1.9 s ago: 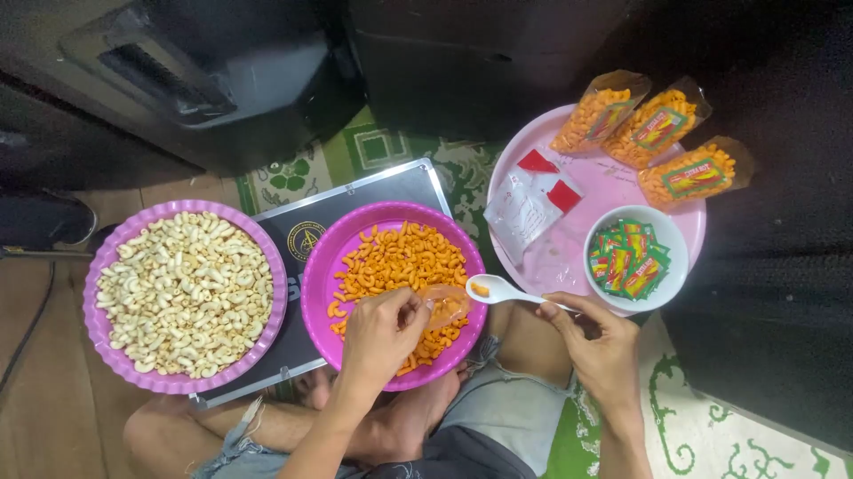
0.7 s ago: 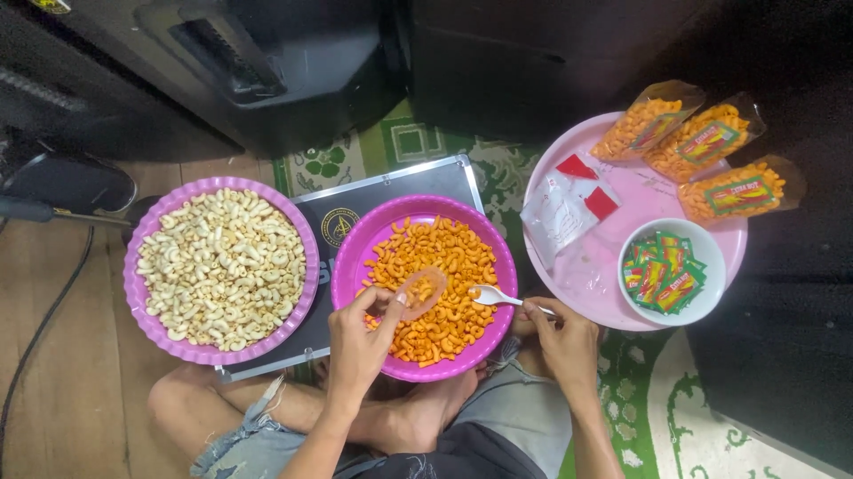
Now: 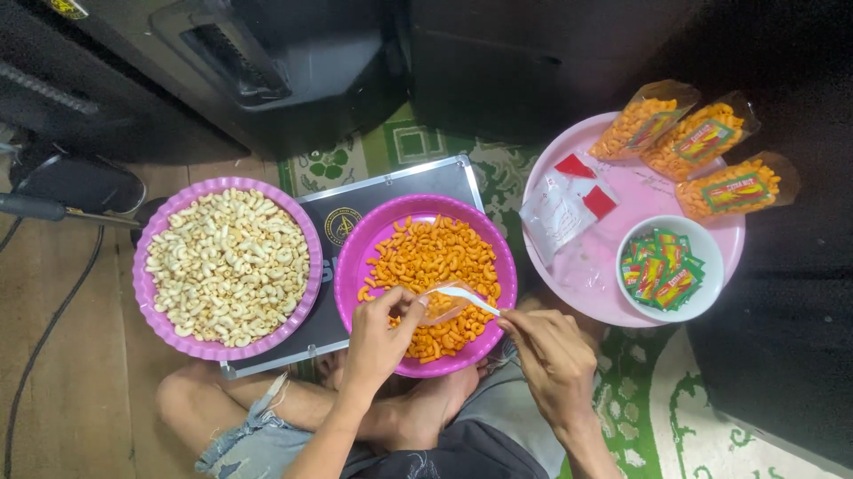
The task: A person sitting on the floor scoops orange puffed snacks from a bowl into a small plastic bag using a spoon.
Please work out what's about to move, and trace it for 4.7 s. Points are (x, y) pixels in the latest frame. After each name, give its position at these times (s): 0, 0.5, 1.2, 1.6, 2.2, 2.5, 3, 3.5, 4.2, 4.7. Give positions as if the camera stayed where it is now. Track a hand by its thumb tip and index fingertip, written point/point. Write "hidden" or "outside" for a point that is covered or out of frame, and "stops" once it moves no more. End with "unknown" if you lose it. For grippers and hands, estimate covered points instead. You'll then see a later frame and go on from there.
white plastic spoon: (471, 298) (513, 292) (503, 295) (503, 293) (463, 298) (497, 292) (496, 298) (499, 303) (485, 304) (507, 286)
small clear plastic bag: (437, 306) (388, 284) (399, 298) (426, 311) (412, 311) (370, 296) (375, 306) (382, 308) (435, 316) (373, 293)
left hand: (421, 304)/(415, 313) (370, 300)/(373, 304) (383, 310)/(382, 312) (408, 318)/(405, 318) (394, 308)/(395, 322) (354, 310)/(352, 312) (358, 317)/(356, 322) (363, 317)/(362, 323) (422, 317)/(424, 324) (357, 307)/(365, 307)
right hand: (502, 329)/(503, 311) (532, 311)/(537, 303) (534, 306)/(531, 306) (539, 306)/(536, 301) (503, 331)/(506, 313) (522, 309)/(525, 300) (525, 303)/(527, 301) (530, 308)/(525, 307) (519, 319)/(515, 309) (533, 310)/(538, 299)

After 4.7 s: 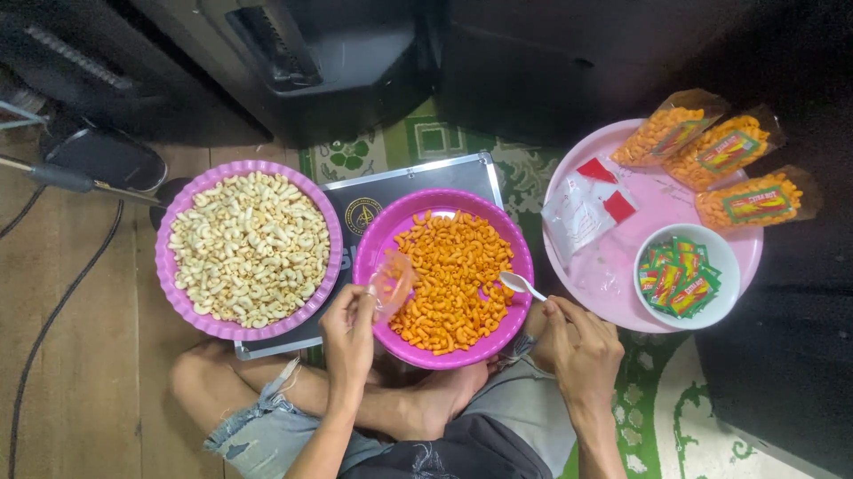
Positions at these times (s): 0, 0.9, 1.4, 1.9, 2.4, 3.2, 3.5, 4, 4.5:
white plastic spoon: (522, 286) (513, 300) (506, 296) (519, 289) (503, 301) (513, 294) (479, 297) (515, 283) (513, 292)
small clear plastic bag: (389, 286) (397, 301) (442, 312) (398, 295) (378, 299) (414, 309) (433, 310) (375, 290) (390, 299)
left hand: (372, 299)/(380, 299) (383, 311)/(389, 319) (426, 319)/(426, 324) (381, 307)/(387, 315) (362, 311)/(369, 320) (400, 307)/(401, 328) (418, 310)/(420, 318) (356, 300)/(368, 309) (374, 307)/(382, 319)
right hand: (548, 311)/(553, 301) (543, 305)/(538, 308) (545, 312)/(541, 303) (550, 311)/(551, 303) (527, 308)/(526, 302) (546, 302)/(541, 301) (516, 315)/(515, 299) (542, 298)/(548, 293) (540, 299)/(542, 298)

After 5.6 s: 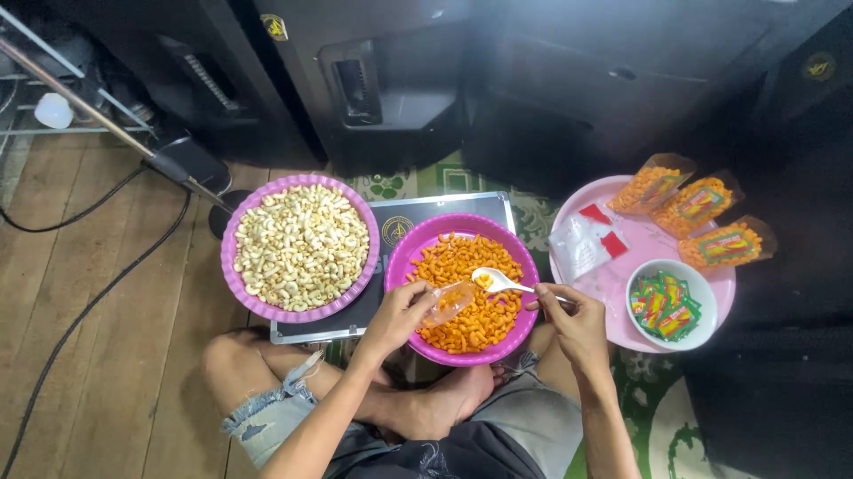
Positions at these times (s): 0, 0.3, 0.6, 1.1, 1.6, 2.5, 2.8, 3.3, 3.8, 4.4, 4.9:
white plastic spoon: (508, 283) (469, 295) (497, 276) (502, 284) stops
small clear plastic bag: (448, 302) (441, 307) (434, 298) (415, 302) (379, 307) (368, 306) (379, 306) (379, 306) (376, 305) (367, 300) (367, 309)
left hand: (437, 295)/(437, 309) (434, 288)/(433, 304) (424, 286)/(423, 302) (406, 298)/(406, 314) (365, 311)/(358, 318) (350, 302)/(349, 286) (361, 323)/(369, 306) (364, 318)/(367, 313) (362, 314)/(355, 310) (352, 311)/(351, 308) (348, 320)/(351, 316)
right hand: (538, 290)/(535, 286) (495, 307)/(492, 299) (528, 293)/(524, 285) (522, 272)/(531, 245) (398, 305)/(403, 302) (396, 304)/(392, 303) (404, 306)/(399, 305) (403, 303)/(399, 301) (402, 301)/(398, 301) (398, 298)/(391, 298) (394, 302)/(385, 300)

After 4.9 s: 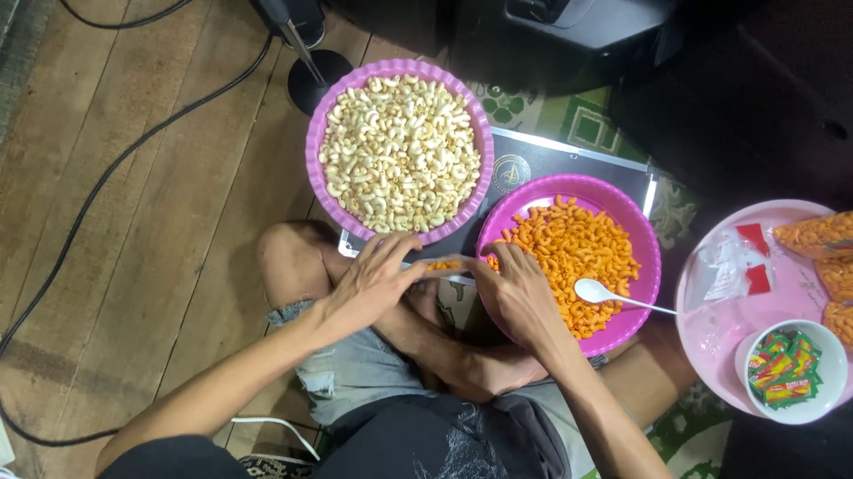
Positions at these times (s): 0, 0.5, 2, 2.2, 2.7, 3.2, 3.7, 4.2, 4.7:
white plastic spoon: (613, 297) (613, 297) (613, 297) (613, 297) (613, 297) (582, 292) (587, 326) (508, 288) (563, 278)
small clear plastic bag: (444, 266) (455, 287) (504, 314) (504, 304) (497, 303) (428, 265) (418, 261) (418, 263) (416, 268)
left hand: (418, 270)/(421, 266) (447, 306)/(453, 264) (506, 320)/(516, 282) (502, 316)/(507, 279) (498, 310)/(502, 274) (469, 275)/(453, 255) (454, 274)/(431, 253) stops
right hand: (478, 271)/(469, 264) (511, 298)/(493, 287) (525, 367)/(516, 326) (509, 360)/(517, 287) (524, 355)/(501, 324) (605, 310)/(613, 307) (627, 350)/(620, 346) (530, 308)/(529, 309) (587, 308)/(584, 316)

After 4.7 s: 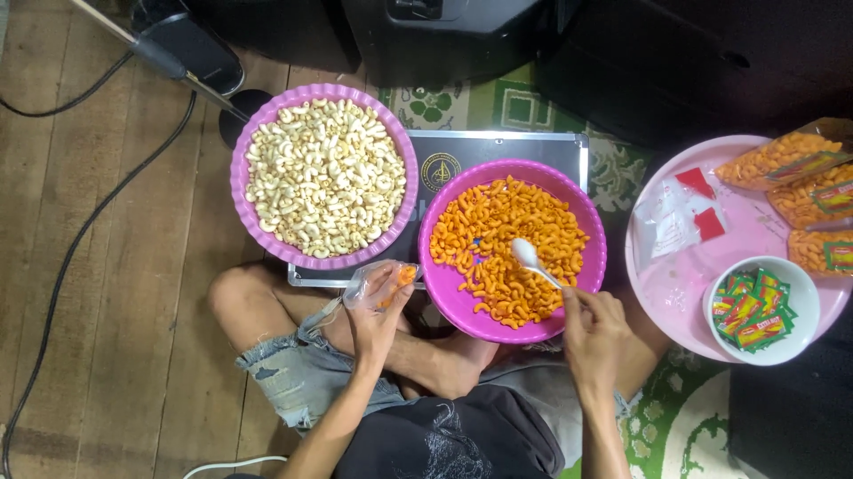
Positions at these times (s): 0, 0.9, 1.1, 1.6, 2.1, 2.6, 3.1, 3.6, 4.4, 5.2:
white plastic spoon: (536, 265) (513, 252) (512, 222) (481, 219) (496, 230) (521, 269) (523, 262) (504, 268) (510, 283) (474, 292)
small clear plastic bag: (381, 285) (375, 286) (372, 285) (381, 280) (386, 277) (399, 286) (404, 292) (395, 286) (401, 289) (443, 297)
left hand: (419, 284)/(400, 267) (408, 283)/(392, 267) (404, 281)/(390, 267) (410, 276)/(400, 266) (412, 276)/(401, 263) (436, 293)/(423, 276) (440, 298)/(432, 282) (427, 287)/(421, 279) (444, 301)/(426, 275) (464, 320)/(452, 285)
right hand: (567, 290)/(567, 299) (549, 265)/(550, 262) (546, 232)/(546, 230) (509, 206)/(504, 205) (534, 223)/(531, 222) (560, 270)/(557, 264) (554, 272)/(550, 266) (532, 268)/(528, 263) (548, 287)/(543, 280) (532, 323)/(514, 298)

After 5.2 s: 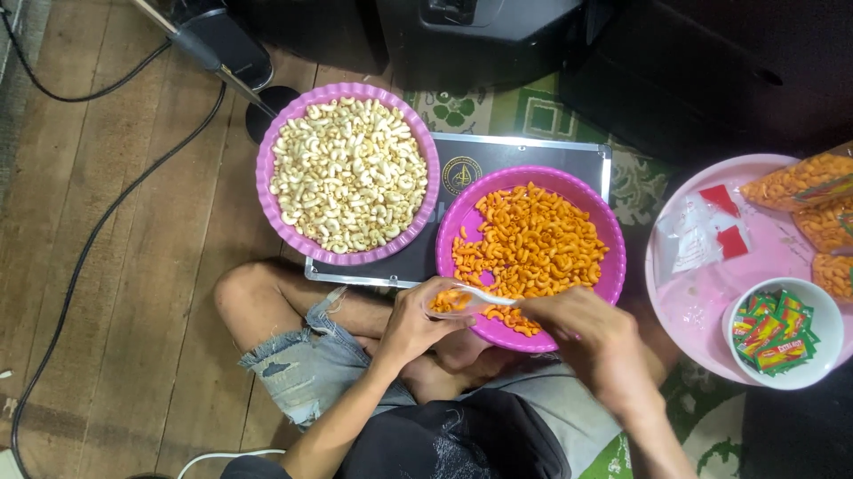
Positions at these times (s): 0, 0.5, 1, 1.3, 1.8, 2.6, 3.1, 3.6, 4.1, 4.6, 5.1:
white plastic spoon: (485, 297) (460, 305) (589, 301) (566, 305) (568, 305) (571, 302) (483, 317) (489, 319) (585, 296) (566, 297) (578, 299)
small clear plastic bag: (452, 301) (450, 301) (383, 274) (385, 282) (383, 283) (441, 295) (470, 311) (472, 314) (426, 278) (387, 264) (391, 265)
left hand: (472, 325)/(462, 289) (469, 318)/(463, 288) (411, 284)/(384, 252) (413, 282)/(387, 252) (413, 283)/(390, 262) (468, 318)/(457, 286) (486, 331)/(478, 293) (486, 331)/(479, 296) (451, 287)/(443, 260) (407, 262)/(385, 240) (403, 263)/(394, 245)
right hand: (541, 332)/(525, 305) (510, 356)/(493, 318) (621, 330)/(623, 314) (594, 319)/(593, 315) (605, 323)/(602, 316) (612, 320)/(611, 313) (521, 371)/(512, 336) (531, 373)/(517, 338) (618, 319)/(653, 305) (588, 311)/(595, 305) (609, 314)/(623, 307)

